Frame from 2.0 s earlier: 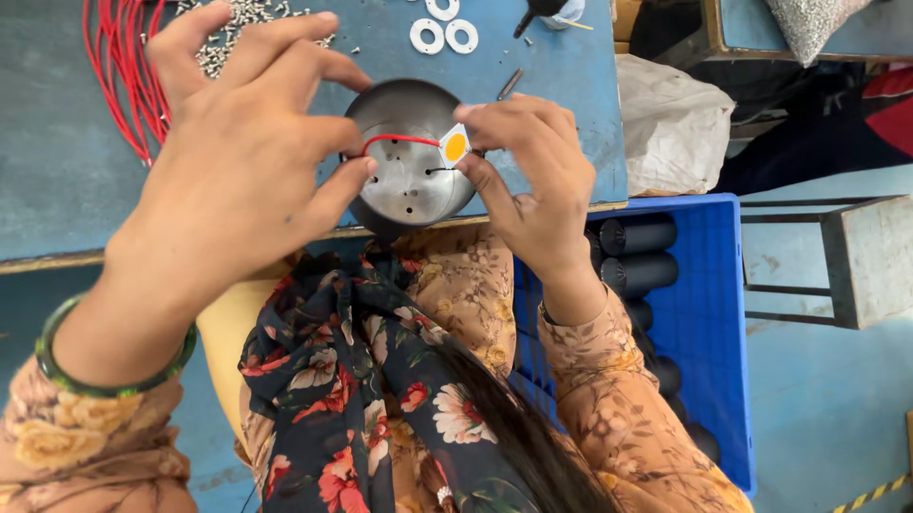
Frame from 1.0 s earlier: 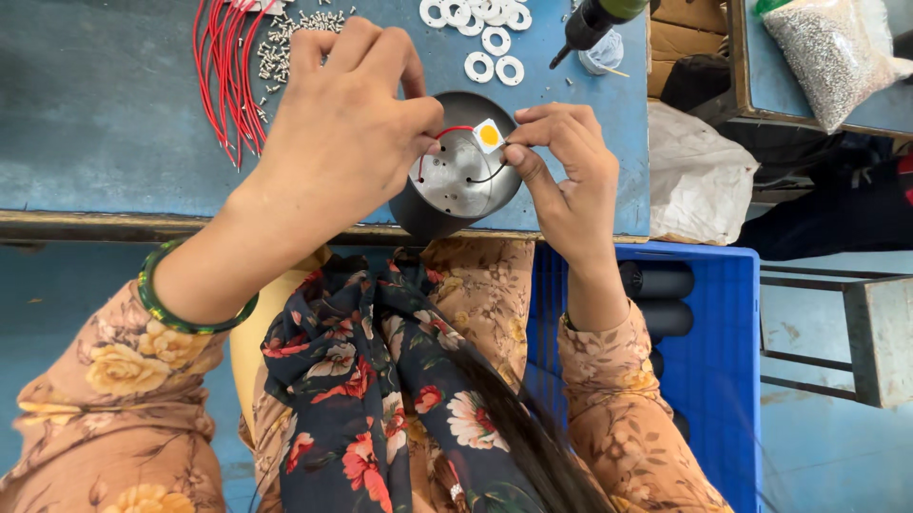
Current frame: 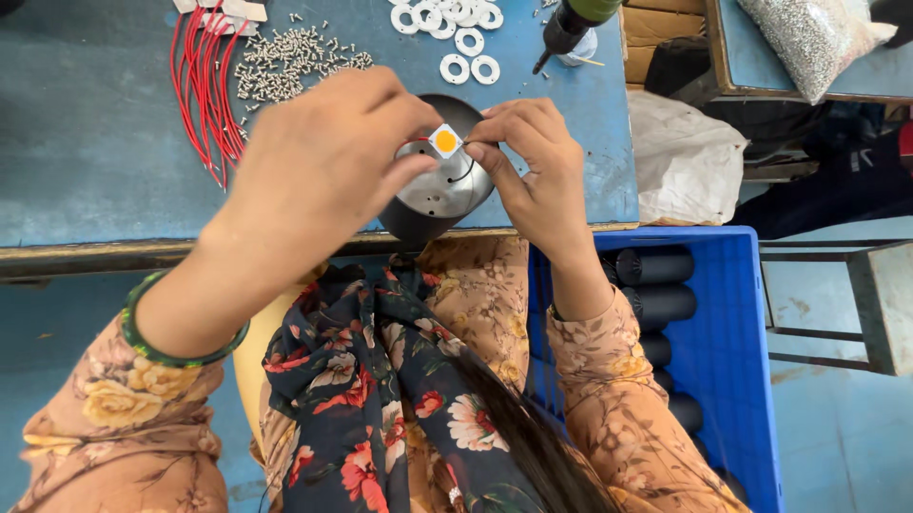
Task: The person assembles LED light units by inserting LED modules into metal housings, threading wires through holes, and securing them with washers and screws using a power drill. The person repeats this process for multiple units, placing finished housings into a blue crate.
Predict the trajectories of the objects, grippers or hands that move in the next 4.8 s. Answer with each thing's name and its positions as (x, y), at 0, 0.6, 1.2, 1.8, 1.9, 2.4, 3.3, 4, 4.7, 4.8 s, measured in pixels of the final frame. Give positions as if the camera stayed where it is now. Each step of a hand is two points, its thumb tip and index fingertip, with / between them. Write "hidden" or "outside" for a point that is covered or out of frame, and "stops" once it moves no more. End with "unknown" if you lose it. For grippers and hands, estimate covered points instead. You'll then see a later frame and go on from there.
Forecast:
black cylindrical metal housing: (434, 168) (434, 168) (445, 220) (449, 243) (447, 256) (437, 277) (401, 346) (430, 333) (456, 344) (455, 343)
yellow LED module with red and black wires: (445, 141) (441, 194) (440, 233) (395, 245) (390, 259) (372, 312) (400, 390) hidden hidden hidden
left hand: (427, 171)/(419, 130) (435, 220)/(438, 177) (443, 256)/(434, 221) (390, 270)/(374, 243) (381, 278)/(380, 264) (365, 337)/(408, 297) (356, 437)/(386, 406) (385, 421)/(408, 392) (410, 477)/(437, 433) (420, 480)/(445, 440)
right hand: (469, 147)/(479, 139) (468, 195)/(475, 187) (452, 349)/(525, 206) (402, 317)/(425, 240) (405, 330)/(446, 237) (397, 364)/(443, 260) (395, 440)/(427, 324) (404, 431)/(454, 326) (421, 465)/(476, 361) (423, 463)/(475, 360)

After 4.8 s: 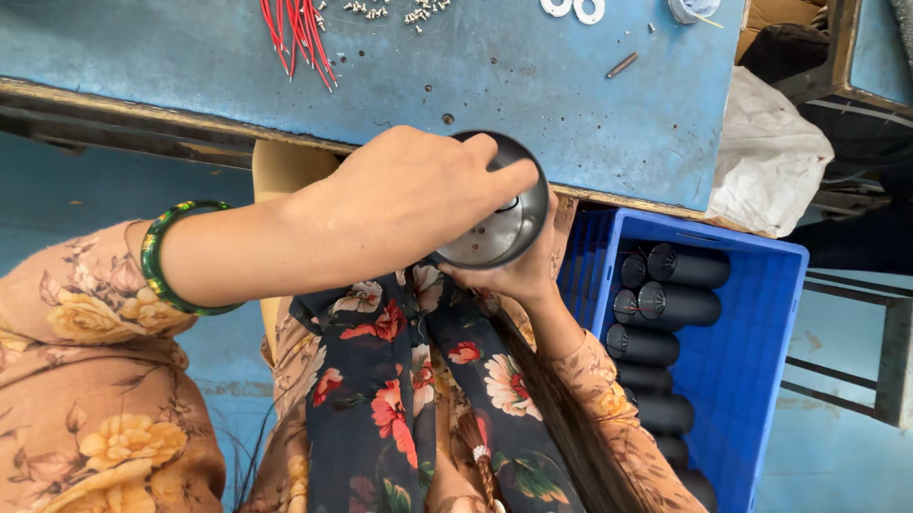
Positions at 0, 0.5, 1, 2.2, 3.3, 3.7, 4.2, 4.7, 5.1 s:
black cylindrical metal housing: (491, 204) (469, 200) (465, 191) (462, 157) (459, 196) (456, 206) (475, 209) stops
left hand: (466, 218)/(504, 174) (439, 231)/(468, 194) (447, 203)/(467, 181) (433, 171)/(443, 151) (457, 219)/(463, 201) (429, 244)/(442, 229) (419, 249)/(449, 207) (442, 238)/(458, 211) (448, 227)/(458, 208)
right hand: (448, 268)/(524, 178) (435, 259)/(512, 163) (431, 248)/(509, 150) (427, 222)/(508, 118) (433, 255)/(513, 155) (431, 270)/(513, 171) (437, 267)/(529, 177) (441, 265)/(536, 178) (438, 259)/(528, 172)

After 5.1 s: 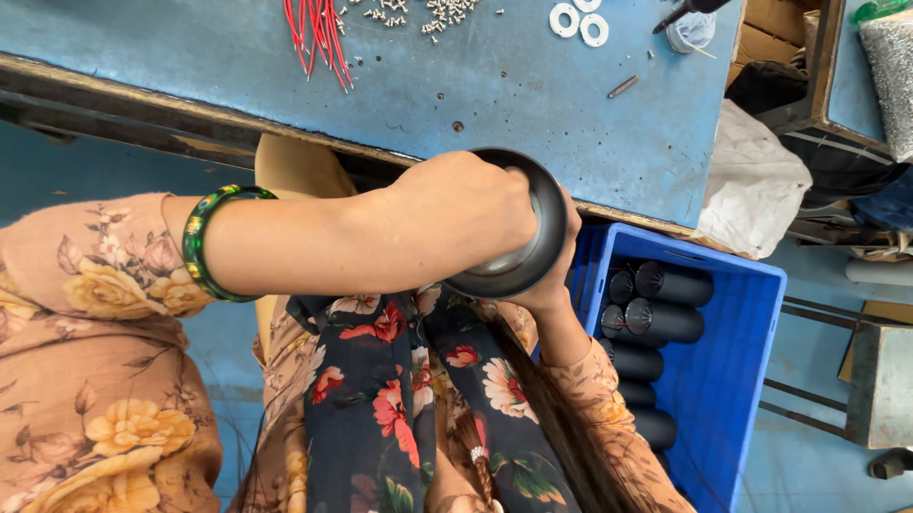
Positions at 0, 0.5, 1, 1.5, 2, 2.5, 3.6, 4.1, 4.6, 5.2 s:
black cylindrical metal housing: (499, 224) (498, 227) (513, 226) (512, 235) (517, 235) (535, 235) (527, 160) (526, 162) stops
yellow LED module with red and black wires: hidden hidden hidden (494, 230) (508, 200) (521, 169) stops
white plastic ring washer: (565, 20) (565, 20) (565, 20) (565, 20) (565, 20) (565, 20) (586, 24) (541, 39) (614, 2) hidden
left hand: (475, 236)/(485, 219) (466, 242)/(475, 225) (466, 236)/(482, 218) (442, 318)/(450, 239) (455, 273)/(464, 241) (471, 315)/(490, 247) (596, 24)/(585, 14) (550, 59)/(548, 12) (575, 55)/(578, 46) (532, 176)/(546, 159)
right hand: (458, 266)/(551, 189) (460, 274)/(554, 192) (466, 272)/(564, 195) (458, 269)/(539, 193) (463, 275)/(536, 203) (462, 267)/(526, 193) (477, 216)/(533, 163) (477, 214)/(506, 172) (478, 224)/(506, 192) (488, 228)/(522, 175)

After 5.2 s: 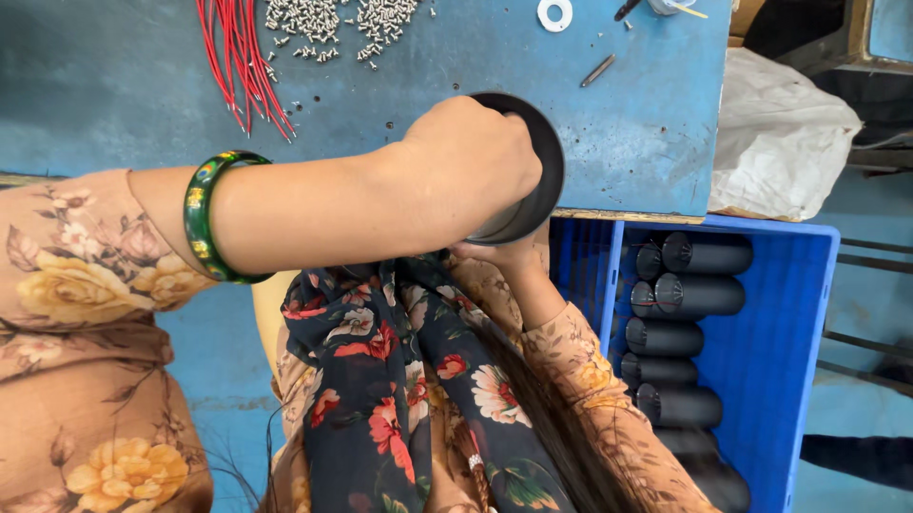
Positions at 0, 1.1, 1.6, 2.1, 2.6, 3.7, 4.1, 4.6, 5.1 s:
left hand: (463, 202)/(479, 179) (426, 231)/(446, 198) (448, 205)/(452, 187) (437, 222)/(442, 192) (429, 169)/(430, 173) (402, 176)/(422, 176) (410, 178)/(422, 183) (425, 181)/(426, 193) (416, 169)/(431, 178)

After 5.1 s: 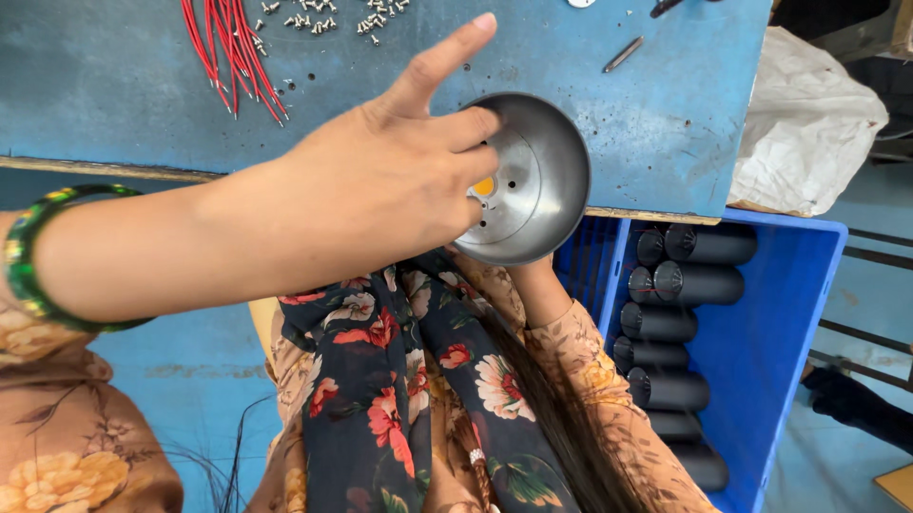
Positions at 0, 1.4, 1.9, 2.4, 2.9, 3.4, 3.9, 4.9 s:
black cylindrical metal housing: hidden (518, 171) (485, 158) stops
green electric screwdriver: (668, 6) (668, 6) (668, 6) (759, 27) (882, 56) (767, 289) (758, 284) (779, 104)
small silver screw: hidden hidden hidden (327, 104) (319, 163) (413, 298) (435, 263) hidden

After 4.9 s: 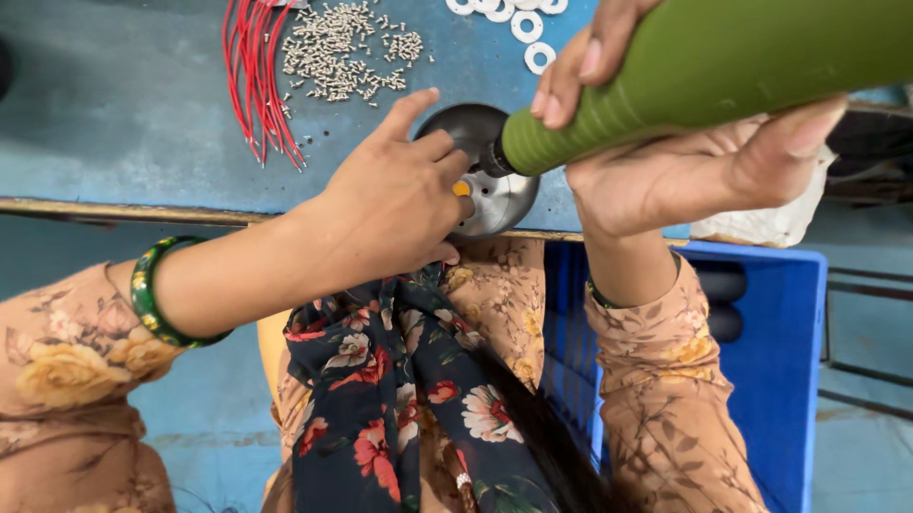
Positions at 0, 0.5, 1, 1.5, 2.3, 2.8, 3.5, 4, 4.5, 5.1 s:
green electric screwdriver: (699, 64) (688, 57) (656, 37) (638, 14) (722, 220) (703, 264) (664, 274) (669, 269) (691, 268) (783, 193)
small silver screw: hidden hidden hidden hidden hidden (409, 250) (421, 268) (419, 270) (417, 268) (496, 192)
left hand: (441, 259)/(437, 212) (435, 216)/(435, 210) (431, 220)/(425, 213) (426, 208)/(416, 202) (358, 142)/(357, 133) (402, 254)/(395, 233) (407, 273)/(401, 231) (407, 277)/(406, 236) (410, 276)/(417, 239) (415, 194)/(412, 183)
right hand: (859, 128)/(655, 48) (801, 115)/(615, 36) (766, 74)/(563, 23) (777, 23)/(565, 7) (894, 256)/(754, 144) outside/(763, 282) (830, 401)/(701, 283) (754, 338)/(703, 277) (761, 317)/(716, 279) (764, 173)/(844, 196)

